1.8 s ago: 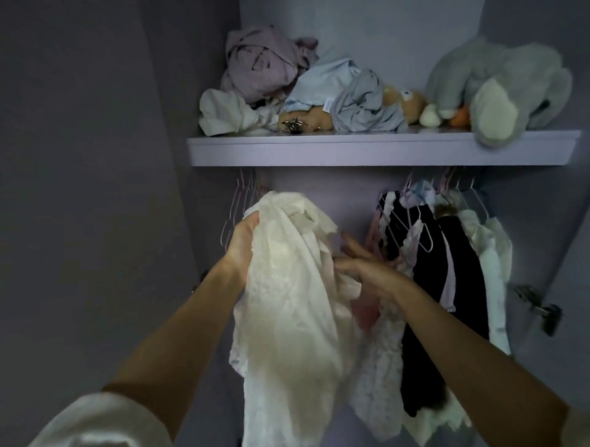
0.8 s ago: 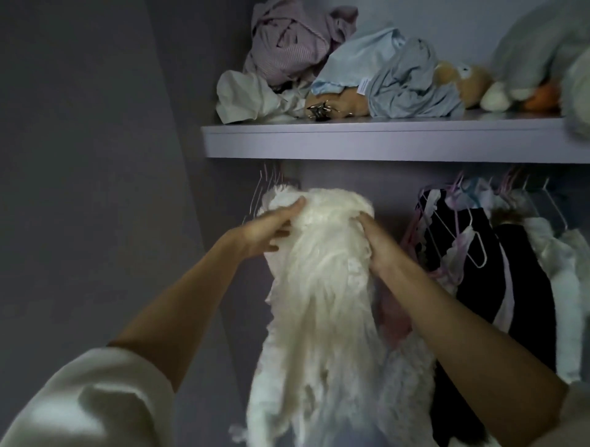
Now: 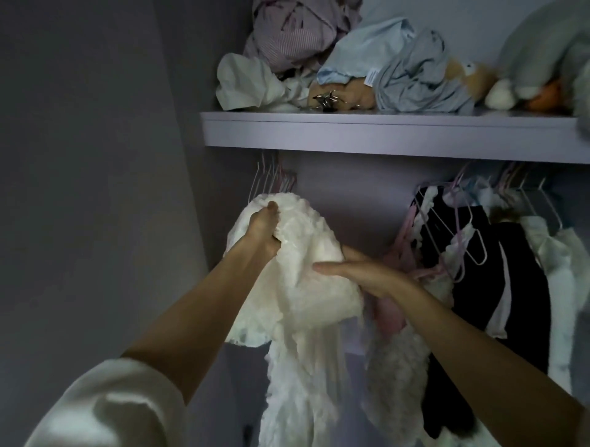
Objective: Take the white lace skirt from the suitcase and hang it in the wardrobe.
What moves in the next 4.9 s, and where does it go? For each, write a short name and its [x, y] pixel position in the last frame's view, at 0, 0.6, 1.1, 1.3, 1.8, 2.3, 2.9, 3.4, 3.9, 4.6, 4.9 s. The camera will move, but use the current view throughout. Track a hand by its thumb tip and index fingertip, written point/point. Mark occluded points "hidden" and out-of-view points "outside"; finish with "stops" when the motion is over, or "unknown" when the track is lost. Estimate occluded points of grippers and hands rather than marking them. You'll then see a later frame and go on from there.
white lace skirt: [300, 304] [304, 270] [268, 301] [261, 323] [223, 331] [227, 326] [267, 342] [292, 322] [298, 344] [287, 359] [317, 340]
coral pink hanger: [286, 182] [286, 182] [286, 182] [286, 182] [286, 182] [270, 188] [333, 244] [347, 262] [347, 260] [328, 251] [319, 250]
left hand: [281, 205]/[295, 199] [277, 199]/[299, 219] [272, 209]/[291, 230] [260, 238]/[274, 245] [230, 248]/[236, 256] [234, 247]/[240, 256] [277, 282]/[281, 283] [284, 260]/[290, 264] [313, 274]/[310, 279] [319, 269]/[303, 275] [311, 270]/[319, 270]
right hand: [310, 265]/[311, 253] [316, 161]/[312, 150] [331, 202]/[335, 200] [314, 258]/[322, 258] [273, 223]/[266, 220] [281, 215]/[273, 211] [348, 274]/[346, 265] [361, 278]/[351, 277] [375, 288]/[362, 288] [371, 285]/[356, 288] [351, 293]/[343, 302]

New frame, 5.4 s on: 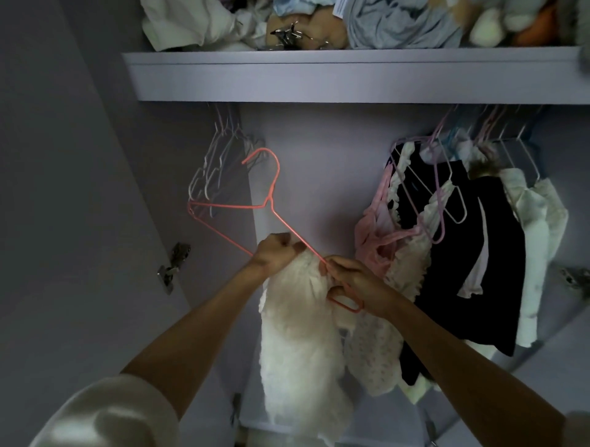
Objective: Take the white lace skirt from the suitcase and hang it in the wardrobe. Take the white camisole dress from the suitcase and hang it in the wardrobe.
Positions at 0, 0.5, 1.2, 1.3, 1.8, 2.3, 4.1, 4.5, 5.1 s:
white lace skirt: [302, 341] [327, 355] [328, 336] [324, 333] [311, 297] [314, 306] hidden [390, 252] [378, 280]
coral pink hanger: [272, 226] [298, 230] [336, 237] [324, 232] [312, 204] [319, 200] hidden [432, 164] [434, 181]
left hand: [310, 243]/[302, 251] [322, 274]/[322, 293] [285, 252]/[290, 252] [282, 239]/[275, 234] [262, 204]/[243, 201] [270, 218]/[256, 205] [369, 115]/[370, 49] [369, 117]/[371, 50] [322, 215]/[330, 171]
right hand: [324, 262]/[321, 274] [351, 266]/[350, 280] [390, 272]/[391, 286] [383, 266]/[382, 280] [383, 239]/[375, 247] [401, 227]/[394, 227] unknown

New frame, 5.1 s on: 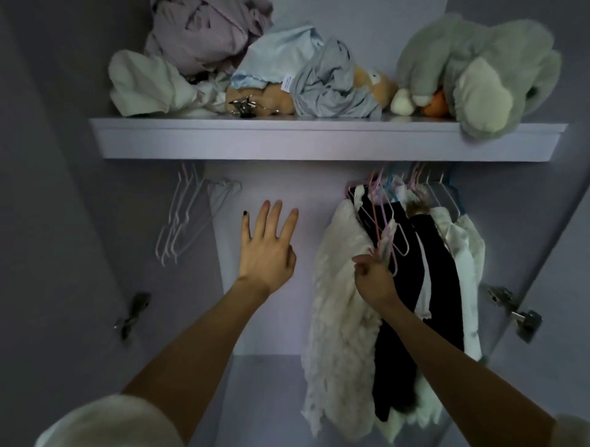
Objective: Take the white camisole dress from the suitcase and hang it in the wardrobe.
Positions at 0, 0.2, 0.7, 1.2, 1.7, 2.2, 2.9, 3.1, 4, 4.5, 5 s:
white lace skirt: [339, 313] [341, 290] stops
white ruffled camisole dress: hidden hidden outside outside outside outside outside outside outside outside [221, 411]
left hand: [281, 256]/[287, 216] [250, 349]/[248, 311] outside outside outside outside outside outside outside [221, 343]/[233, 365] [221, 313]/[211, 336]
right hand: [358, 267]/[349, 260] [331, 320]/[321, 313] outside outside outside outside outside outside outside [287, 365]/[284, 389] [283, 304]/[273, 309]

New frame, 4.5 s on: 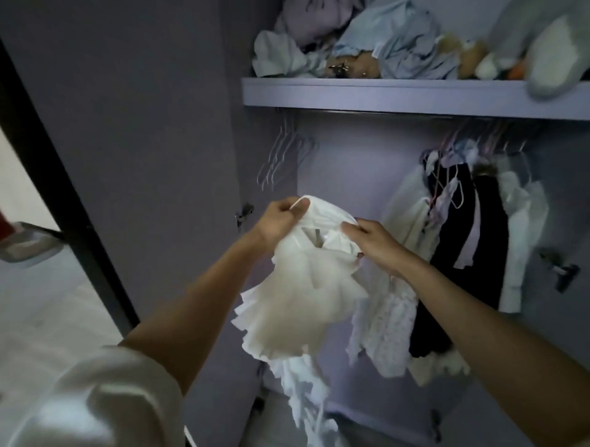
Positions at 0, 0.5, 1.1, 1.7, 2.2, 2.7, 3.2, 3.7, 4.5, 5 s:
white ruffled camisole dress: [302, 290] [296, 257] [308, 245] [303, 228] [333, 214] [314, 241] [303, 237] [295, 235] [270, 225] [278, 258]
white hanger with metal hook: hidden hidden hidden hidden hidden [293, 148] [293, 148] [293, 148] [299, 145] [329, 178]
white underwear with straps: [323, 431] [313, 364] [313, 364] hidden hidden hidden hidden hidden hidden hidden
left hand: [306, 200]/[310, 211] [303, 207]/[295, 218] [291, 184]/[294, 191] [293, 153]/[302, 155] [322, 189]/[324, 198] [315, 174]/[321, 190] [290, 198]/[290, 185] [253, 195]/[258, 193] [256, 183]/[260, 181] [281, 202]/[283, 207]
right hand: [340, 223]/[335, 234] [344, 210]/[337, 213] [334, 222]/[346, 221] [321, 224]/[315, 228] [338, 150]/[330, 149] [325, 196]/[319, 196] [356, 177]/[346, 169] [329, 177]/[323, 179] [306, 156]/[298, 152] [335, 208]/[334, 202]

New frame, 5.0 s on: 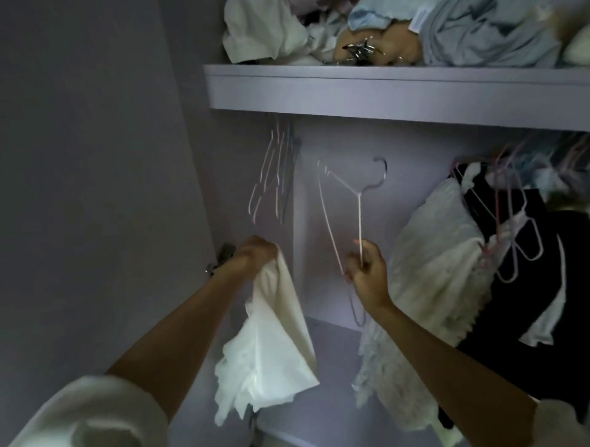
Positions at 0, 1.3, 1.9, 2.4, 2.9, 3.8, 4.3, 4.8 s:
white ruffled camisole dress: [267, 346] [302, 365] [284, 328] [272, 326] [292, 318] [324, 318] [259, 309] [279, 296]
white hanger with metal hook: [346, 230] [345, 235] [340, 244] [297, 293] [331, 253] [358, 254] [332, 249] [329, 249]
left hand: [272, 251]/[275, 256] [277, 263]/[289, 269] [251, 238]/[257, 242] [274, 229]/[281, 232] [280, 263]/[261, 248] [262, 241]/[269, 238] [274, 187]/[290, 181] [201, 202]/[209, 201]
right hand: [350, 257]/[348, 249] [388, 228]/[377, 252] [386, 225]/[372, 247] [313, 245]/[309, 264] [382, 221]/[367, 239] [403, 222]/[376, 240] [346, 263]/[348, 268] [379, 232]/[358, 247]

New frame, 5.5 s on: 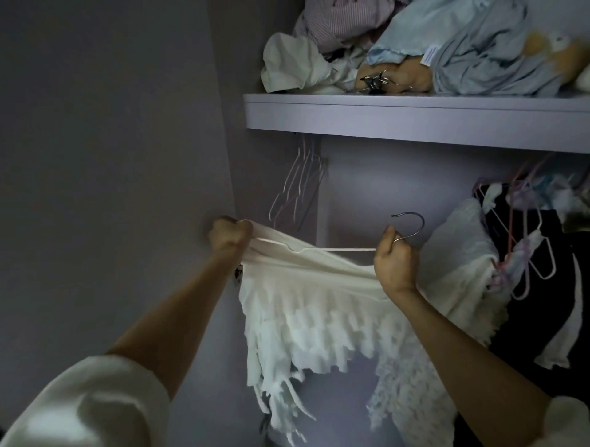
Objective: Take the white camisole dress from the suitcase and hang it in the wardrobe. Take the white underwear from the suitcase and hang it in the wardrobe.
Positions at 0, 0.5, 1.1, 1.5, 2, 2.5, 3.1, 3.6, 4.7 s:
white ruffled camisole dress: [323, 304] [338, 303] [340, 314] [354, 302] [428, 263] [459, 240] [452, 260] stops
white hanger with metal hook: [369, 261] [362, 267] [361, 261] [366, 246] [435, 204] [499, 185] [505, 185] hidden hidden
white underwear with straps: hidden hidden hidden hidden hidden hidden hidden outside [341, 402]
left hand: [242, 226]/[240, 226] [279, 227]/[279, 219] [309, 252]/[311, 249] [326, 237]/[323, 233] [388, 185]/[402, 135] [409, 168]/[420, 115] [412, 229]/[424, 188] outside/[329, 437] [337, 416]/[328, 372]
right hand: [389, 227]/[382, 251] [358, 228]/[363, 245] [385, 230]/[379, 230] [435, 279]/[431, 275] [462, 243]/[458, 251] [507, 215]/[508, 204] [471, 268]/[464, 244] outside [355, 391]/[359, 398]

